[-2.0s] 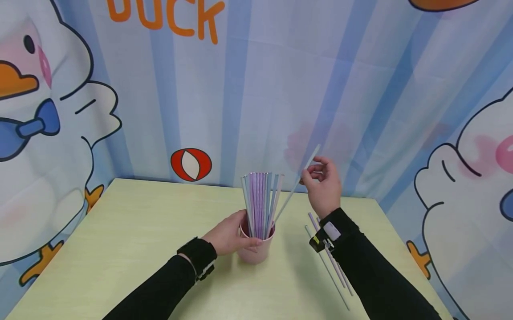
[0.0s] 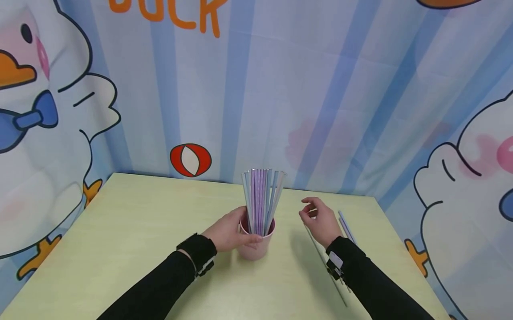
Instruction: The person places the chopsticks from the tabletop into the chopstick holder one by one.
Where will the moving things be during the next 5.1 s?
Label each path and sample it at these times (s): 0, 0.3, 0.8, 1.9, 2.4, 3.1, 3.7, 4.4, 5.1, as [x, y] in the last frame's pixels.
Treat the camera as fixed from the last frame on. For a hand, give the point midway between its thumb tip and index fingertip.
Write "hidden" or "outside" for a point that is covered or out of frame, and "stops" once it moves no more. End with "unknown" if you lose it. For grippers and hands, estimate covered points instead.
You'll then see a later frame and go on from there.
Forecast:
pale blue-green chopstick: [325, 265] [325, 265] [325, 264] [311, 255] [304, 232] [302, 189] [295, 183] [278, 202] [275, 210]
right hand: [297, 204] [303, 218] [307, 231] [294, 223] [298, 198] [308, 166] [302, 164] [287, 177] [281, 190]

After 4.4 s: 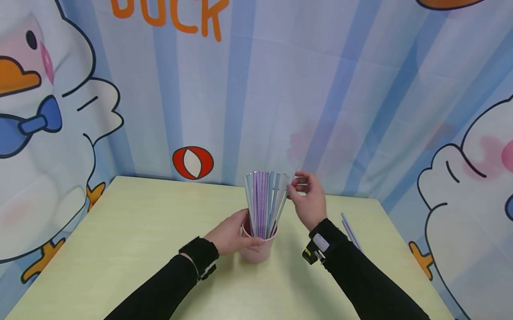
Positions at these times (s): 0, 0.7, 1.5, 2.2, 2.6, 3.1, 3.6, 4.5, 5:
purple chopstick: [329, 250] [329, 250] [329, 250] [329, 250] [328, 249] [325, 250] [317, 247] [306, 219] [304, 193]
right hand: [289, 179] [283, 192] [295, 201] [315, 222] [315, 229] [310, 231] [303, 229] [305, 189] [310, 171]

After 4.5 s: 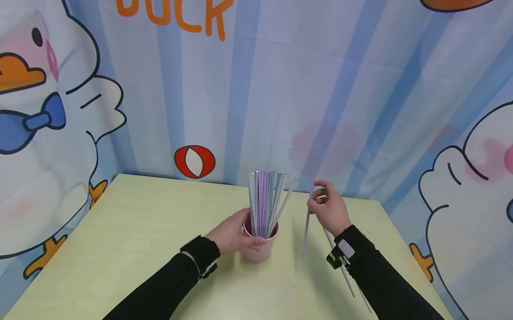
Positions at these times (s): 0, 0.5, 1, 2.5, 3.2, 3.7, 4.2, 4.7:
purple chopstick: [308, 219] [306, 193] [300, 188] [280, 213] stops
right hand: [307, 190] [312, 171] [303, 171] [282, 200] [286, 205] [303, 216] [321, 224] [321, 228]

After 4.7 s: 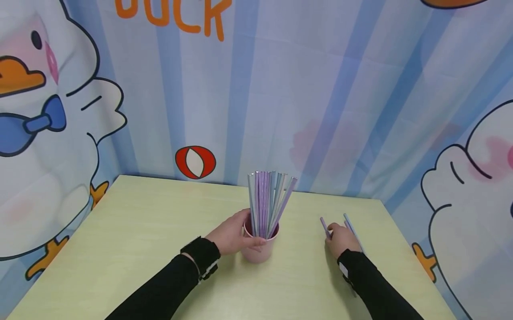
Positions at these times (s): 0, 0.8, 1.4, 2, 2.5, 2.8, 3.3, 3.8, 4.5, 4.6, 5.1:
purple chopstick: [337, 257] [329, 257] [314, 244] [308, 217] [307, 192] [302, 188] [293, 194] [284, 206] [281, 213] stops
right hand: [322, 228] [311, 228] [302, 212] [308, 184] [312, 168] [310, 167] [299, 174] [292, 185] [284, 198] [284, 198] [293, 202]

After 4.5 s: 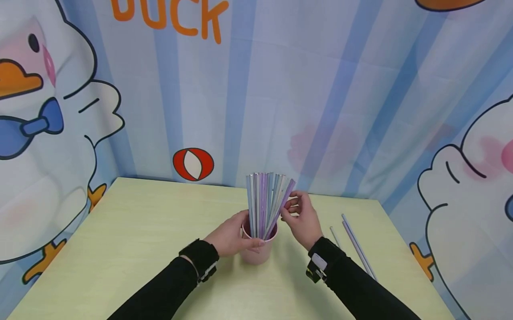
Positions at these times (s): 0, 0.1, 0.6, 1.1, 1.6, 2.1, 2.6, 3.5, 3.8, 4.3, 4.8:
pale blue-green chopstick: [350, 268] [350, 268] [350, 268] [350, 268] [350, 268] [350, 269] [349, 269] [329, 250] [319, 241] [308, 225] [306, 199]
right hand: [282, 198] [282, 199] [291, 202] [317, 210] [328, 227] [331, 234] [330, 236] [316, 216] [312, 206] [310, 189] [315, 173]

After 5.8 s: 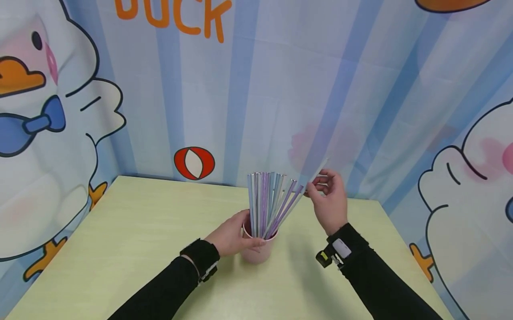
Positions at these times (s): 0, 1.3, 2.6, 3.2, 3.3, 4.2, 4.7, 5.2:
pale blue-green chopstick: [297, 199] [283, 219] stops
purple chopstick: [360, 254] [360, 254] hidden [360, 253] [360, 253] [353, 257] [343, 256] [335, 243]
right hand: [309, 177] [290, 201] [321, 212] [341, 230] [341, 232] [332, 234] [322, 232] [320, 211]

